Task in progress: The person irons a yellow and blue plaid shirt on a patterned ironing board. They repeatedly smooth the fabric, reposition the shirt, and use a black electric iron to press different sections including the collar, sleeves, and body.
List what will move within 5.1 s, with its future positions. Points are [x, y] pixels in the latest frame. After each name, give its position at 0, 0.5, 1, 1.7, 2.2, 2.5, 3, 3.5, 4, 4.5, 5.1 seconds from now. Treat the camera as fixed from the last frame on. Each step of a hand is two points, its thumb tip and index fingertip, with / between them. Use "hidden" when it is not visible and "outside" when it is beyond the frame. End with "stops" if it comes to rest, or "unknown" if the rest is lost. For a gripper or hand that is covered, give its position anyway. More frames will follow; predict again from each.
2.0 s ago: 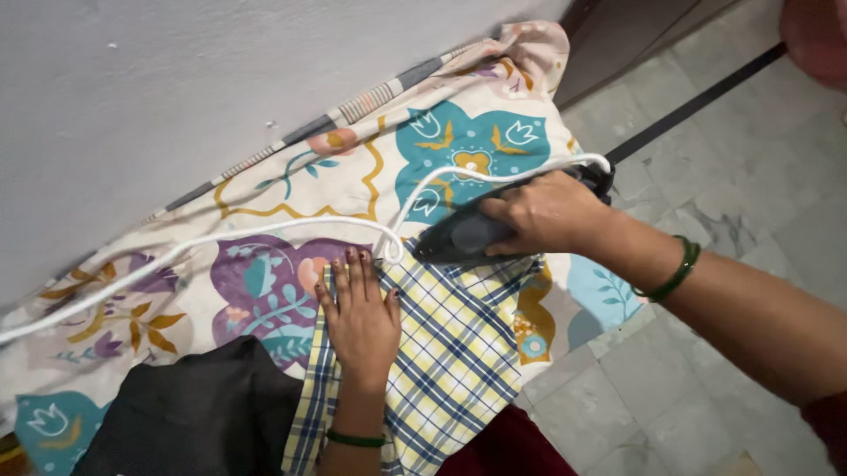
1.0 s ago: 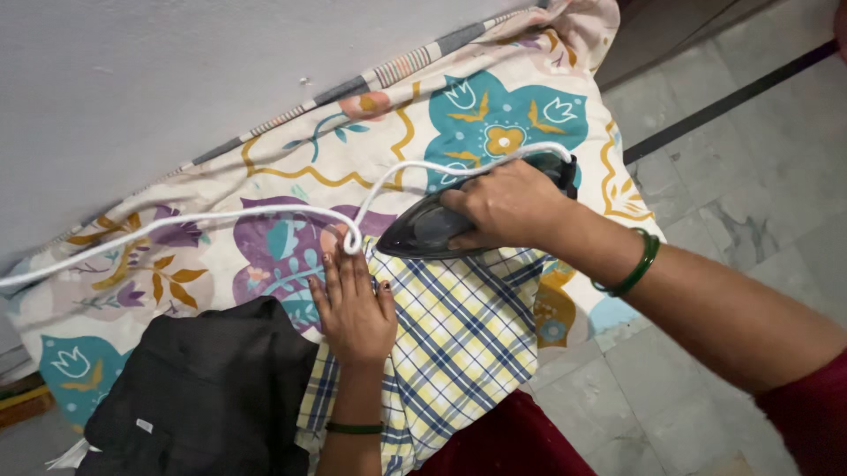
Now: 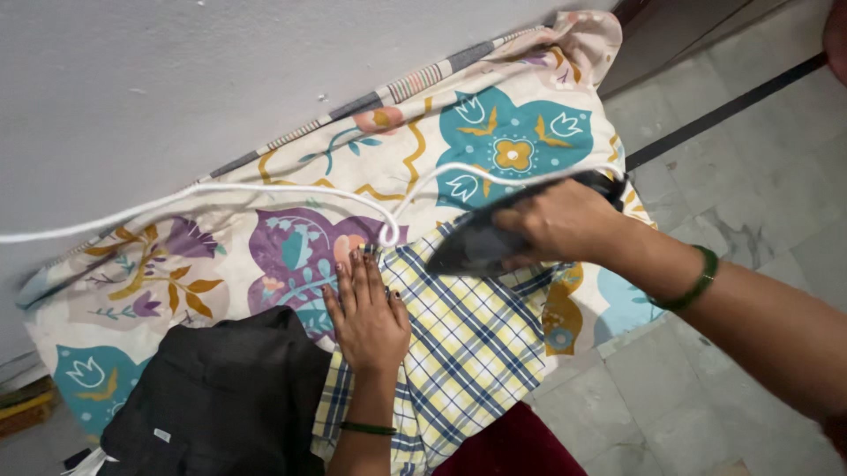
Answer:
black electric iron: [516, 229] [525, 215] [558, 257] [510, 226] [539, 130] [503, 107] [500, 121] stops
yellow and blue plaid shirt: [443, 344] [444, 341] [444, 344] [442, 344] [452, 317] [452, 317] [452, 317] [459, 329] [429, 351] [440, 346] [439, 437]
left hand: [393, 294]/[366, 256] [394, 291]/[366, 256] [391, 295]/[365, 257] [377, 277]/[342, 248] [366, 98]/[353, 55] [354, 127]/[339, 88] [397, 199]/[352, 159] [453, 283]/[429, 250] [356, 341]/[337, 326] [354, 356]/[336, 343] [378, 433]/[368, 411]
right hand: [515, 265]/[509, 222] [510, 239]/[516, 198] [547, 290]/[538, 244] [523, 259]/[489, 229] [567, 137]/[556, 114] [522, 117]/[519, 97] [571, 156]/[590, 120] [488, 242]/[515, 199] [462, 307]/[466, 276] [392, 368]/[378, 342] [369, 434]/[326, 410]

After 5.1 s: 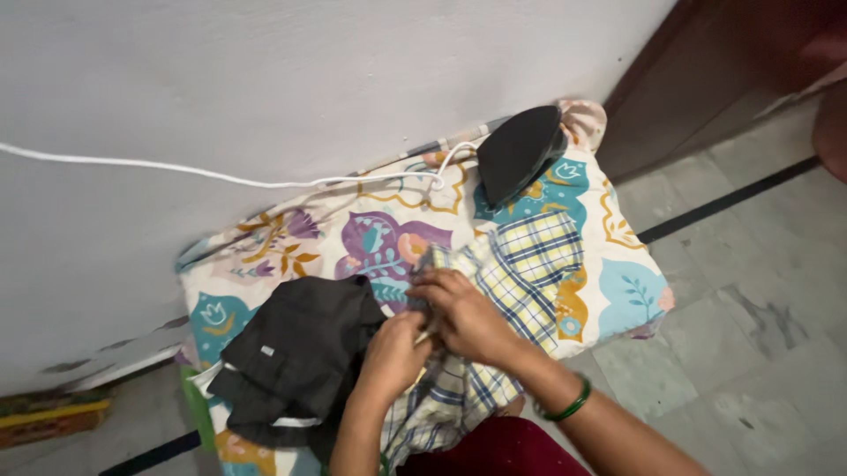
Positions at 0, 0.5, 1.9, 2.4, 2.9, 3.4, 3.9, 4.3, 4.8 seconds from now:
yellow and blue plaid shirt: [483, 331] [448, 412] [389, 352] [515, 334] outside [522, 313] [496, 300] [485, 287] [498, 288]
left hand: [437, 333]/[430, 320] [435, 324]/[423, 319] [193, 251]/[198, 237] [227, 290]/[227, 281] outside/[540, 456] [442, 262]/[421, 248] [455, 266]/[445, 243] [431, 258]/[417, 233] [437, 261]/[423, 239]
right hand: [437, 317]/[412, 291] [422, 291]/[424, 281] [565, 221]/[549, 197] [738, 138]/[730, 133] outside [611, 209]/[612, 221] [546, 213]/[554, 221] [523, 229]/[526, 217] [569, 227]/[571, 216]

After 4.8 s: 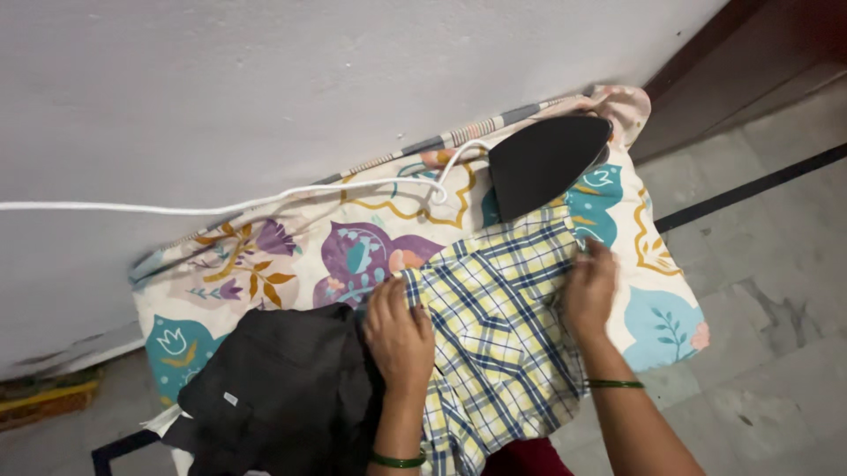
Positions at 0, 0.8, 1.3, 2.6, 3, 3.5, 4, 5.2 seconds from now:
black electric iron: [544, 163] [544, 163] [544, 163] [532, 232] [513, 256] [520, 253] [498, 260] [558, 239]
yellow and blue plaid shirt: [494, 337] [508, 340] [497, 344] [500, 343] [499, 352] [493, 351] [496, 356] [489, 345]
left hand: [419, 305]/[402, 279] [441, 284]/[420, 292] [405, 293]/[390, 284] [427, 311]/[408, 273] [429, 311]/[403, 273] [422, 311]/[396, 278] [416, 323]/[388, 294] [497, 291]/[482, 257]
right hand: [584, 256]/[587, 238] [530, 292]/[519, 280] [454, 329]/[450, 287] [522, 263]/[504, 218] [488, 277]/[481, 241] [496, 265]/[495, 228] [479, 284]/[471, 244] [522, 234]/[531, 201]

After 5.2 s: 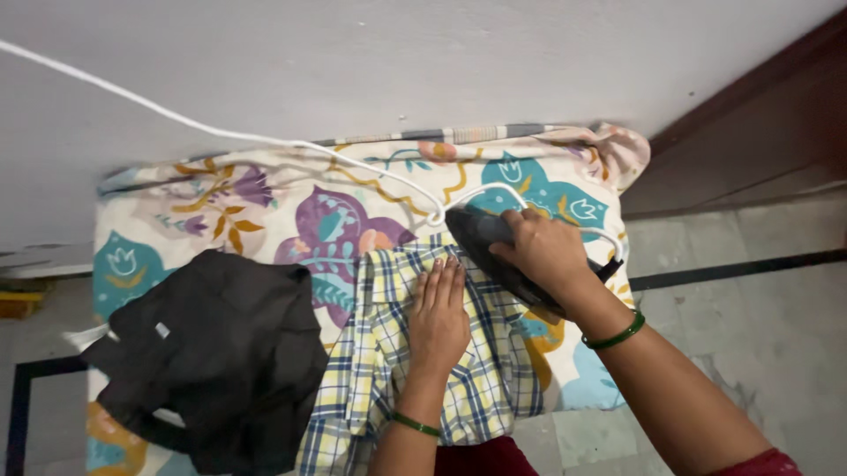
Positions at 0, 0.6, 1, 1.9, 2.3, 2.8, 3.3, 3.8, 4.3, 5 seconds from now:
black electric iron: [525, 260] [541, 260] [575, 299] [535, 266] [536, 290] [467, 280] [467, 289] [462, 272] [477, 283] [516, 256]
yellow and blue plaid shirt: [437, 350] [439, 344] [450, 341] [448, 355] [443, 361] [429, 359] [431, 355] [419, 351] [426, 351] [410, 345]
left hand: [458, 301]/[452, 264] [472, 291]/[444, 255] [472, 290]/[452, 253] [452, 291]/[433, 254] [415, 305]/[412, 279] [377, 314]/[368, 277] [377, 311]/[364, 272] [373, 311]/[361, 270] [373, 313]/[360, 271] [443, 285]/[420, 244]
right hand: [494, 250]/[511, 221] [511, 250]/[533, 226] [543, 286]/[565, 261] [502, 257]/[521, 233] [508, 285]/[516, 250] [428, 281]/[447, 254] [429, 295]/[445, 262] [431, 262]/[454, 239] [448, 284]/[464, 250] [487, 250]/[502, 218]

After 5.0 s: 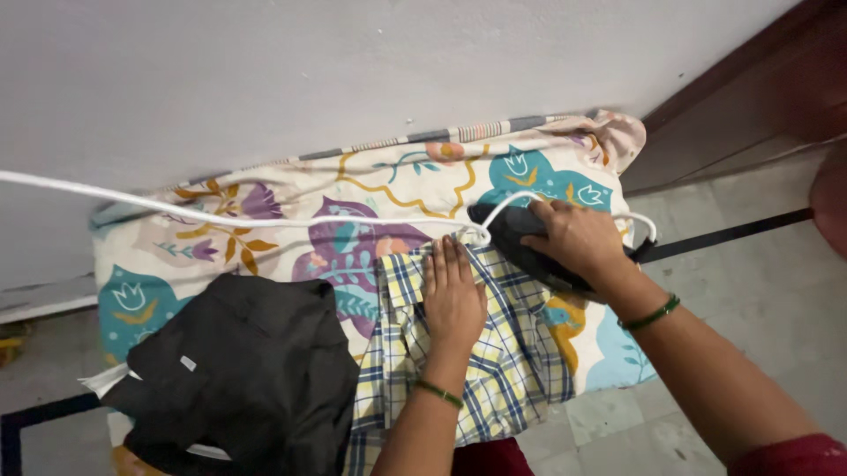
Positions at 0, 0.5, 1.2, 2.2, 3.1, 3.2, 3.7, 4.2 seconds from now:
black electric iron: [553, 246] [581, 261] [614, 296] [564, 273] [539, 163] [536, 165] stops
yellow and blue plaid shirt: [463, 344] [473, 342] [483, 354] [476, 367] [498, 326] [498, 326] [498, 326] [478, 339]
left hand: [482, 281]/[455, 242] [488, 278]/[455, 243] [478, 301]/[452, 266] [434, 264]/[416, 252] [408, 101]/[429, 115] [403, 144]/[422, 156] [454, 216]/[409, 184] [414, 311]/[376, 271]
right hand: [526, 242]/[537, 210] [550, 257]/[565, 226] [578, 305]/[576, 263] [554, 290]/[532, 259] [554, 164]/[554, 141] [550, 162]/[552, 143] [564, 204]/[591, 176] [441, 305]/[453, 262]

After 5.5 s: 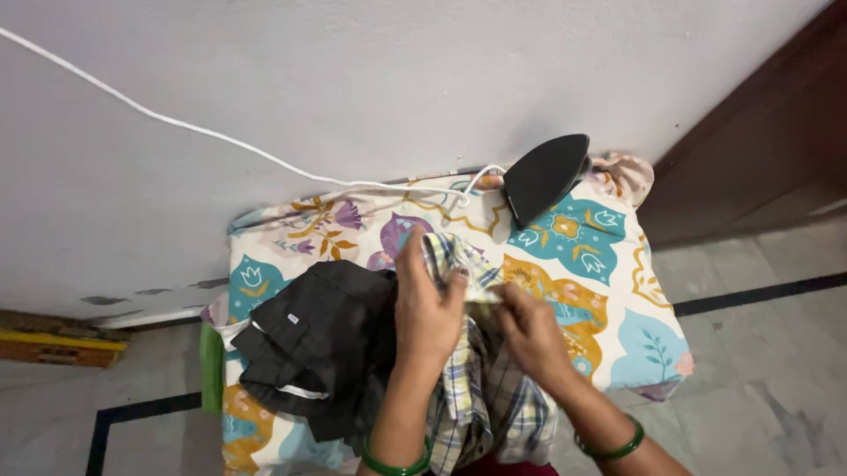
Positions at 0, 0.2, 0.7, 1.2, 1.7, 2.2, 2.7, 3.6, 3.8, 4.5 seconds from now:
yellow and blue plaid shirt: [483, 364] [492, 378] [481, 340] [510, 319] [485, 319] [474, 313] [370, 224] [412, 280] [420, 277] [445, 275]
left hand: [464, 273]/[424, 226] [485, 303]/[480, 270] [355, 235]/[352, 215] [372, 248]/[369, 235] [432, 299]/[417, 244] [412, 303]/[407, 285] [246, 362]/[225, 347] [450, 395]/[445, 378] [493, 339]/[493, 323] [449, 290]/[410, 272]
right hand: [497, 308]/[490, 292] [505, 292]/[492, 275] [557, 284]/[547, 260] [698, 232]/[691, 215] [555, 306]/[581, 268] [532, 324]/[523, 314] [498, 213]/[501, 169] [618, 286]/[602, 283] [558, 294]/[546, 276] [552, 244]/[552, 245]

